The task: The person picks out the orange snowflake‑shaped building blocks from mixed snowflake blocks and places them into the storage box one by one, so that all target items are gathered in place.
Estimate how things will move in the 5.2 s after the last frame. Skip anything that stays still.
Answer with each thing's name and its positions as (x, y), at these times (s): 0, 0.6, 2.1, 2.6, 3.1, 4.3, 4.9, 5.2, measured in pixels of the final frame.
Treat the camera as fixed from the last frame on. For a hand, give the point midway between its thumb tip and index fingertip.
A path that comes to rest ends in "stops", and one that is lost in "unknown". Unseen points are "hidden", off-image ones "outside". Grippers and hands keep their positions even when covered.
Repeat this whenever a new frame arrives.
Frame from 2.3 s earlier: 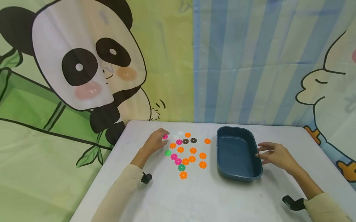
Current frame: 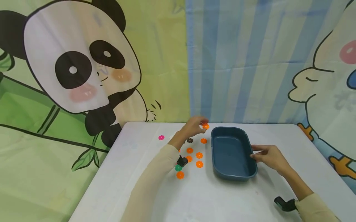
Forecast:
orange snowflake block: (206, 126) (229, 128) (237, 143) stops
orange snowflake block: (204, 141) (204, 141) (204, 141) (204, 141) (204, 141) (203, 139) (215, 129) (226, 134)
left hand: (206, 127) (229, 128) (237, 142) (236, 135) (212, 127) (204, 139) (215, 130) (226, 134)

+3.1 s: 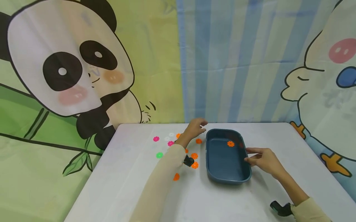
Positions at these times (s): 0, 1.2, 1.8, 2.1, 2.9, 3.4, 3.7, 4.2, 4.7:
orange snowflake block: (199, 141) (198, 140) (209, 129) (221, 134) (231, 139) (234, 138) (235, 145) (230, 151) (230, 151)
left hand: (206, 127) (199, 139) (210, 130) (221, 134) (232, 139) (235, 138) (236, 144) (231, 150) (231, 152)

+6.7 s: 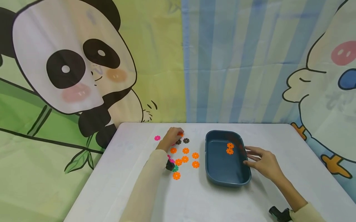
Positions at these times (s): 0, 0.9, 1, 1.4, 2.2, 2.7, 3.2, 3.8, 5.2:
orange snowflake block: (181, 134) (194, 126) (199, 128) (219, 137) (233, 153) (233, 157) stops
left hand: (181, 135) (195, 128) (199, 129) (221, 138) (235, 155) (234, 160) (234, 158) (231, 155) (174, 152)

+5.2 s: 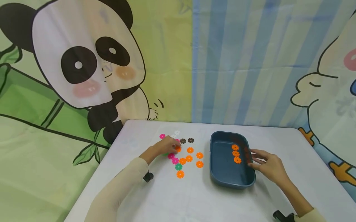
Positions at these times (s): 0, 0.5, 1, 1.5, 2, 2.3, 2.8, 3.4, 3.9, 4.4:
orange snowflake block: (179, 149) (179, 149) (178, 148) (178, 148) (178, 148) (178, 148) (179, 153) (183, 153) (199, 145) (224, 147)
left hand: (178, 151) (178, 151) (179, 151) (177, 148) (179, 151) (179, 150) (179, 153) (183, 152) (196, 144) (221, 145)

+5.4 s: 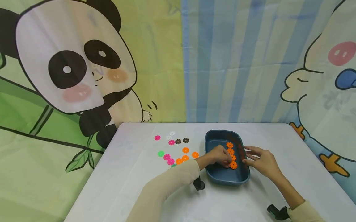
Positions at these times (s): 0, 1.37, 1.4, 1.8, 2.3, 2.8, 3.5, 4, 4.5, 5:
orange snowflake block: (186, 150) (186, 150) (186, 150) (186, 150) (186, 150) (186, 150) (193, 144) (211, 145) (228, 156) (235, 169)
left hand: (231, 163) (227, 147) (226, 145) (201, 142) (185, 151) (185, 152) (193, 145) (211, 146) (228, 157) (236, 170)

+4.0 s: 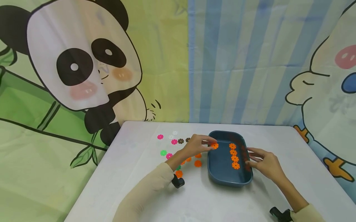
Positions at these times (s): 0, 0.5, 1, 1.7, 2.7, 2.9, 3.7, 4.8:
orange snowflake block: (215, 146) (231, 157) (238, 170) (237, 174) stops
left hand: (214, 147) (231, 158) (239, 171) (239, 175) (200, 141) (195, 146) (197, 156) (197, 154)

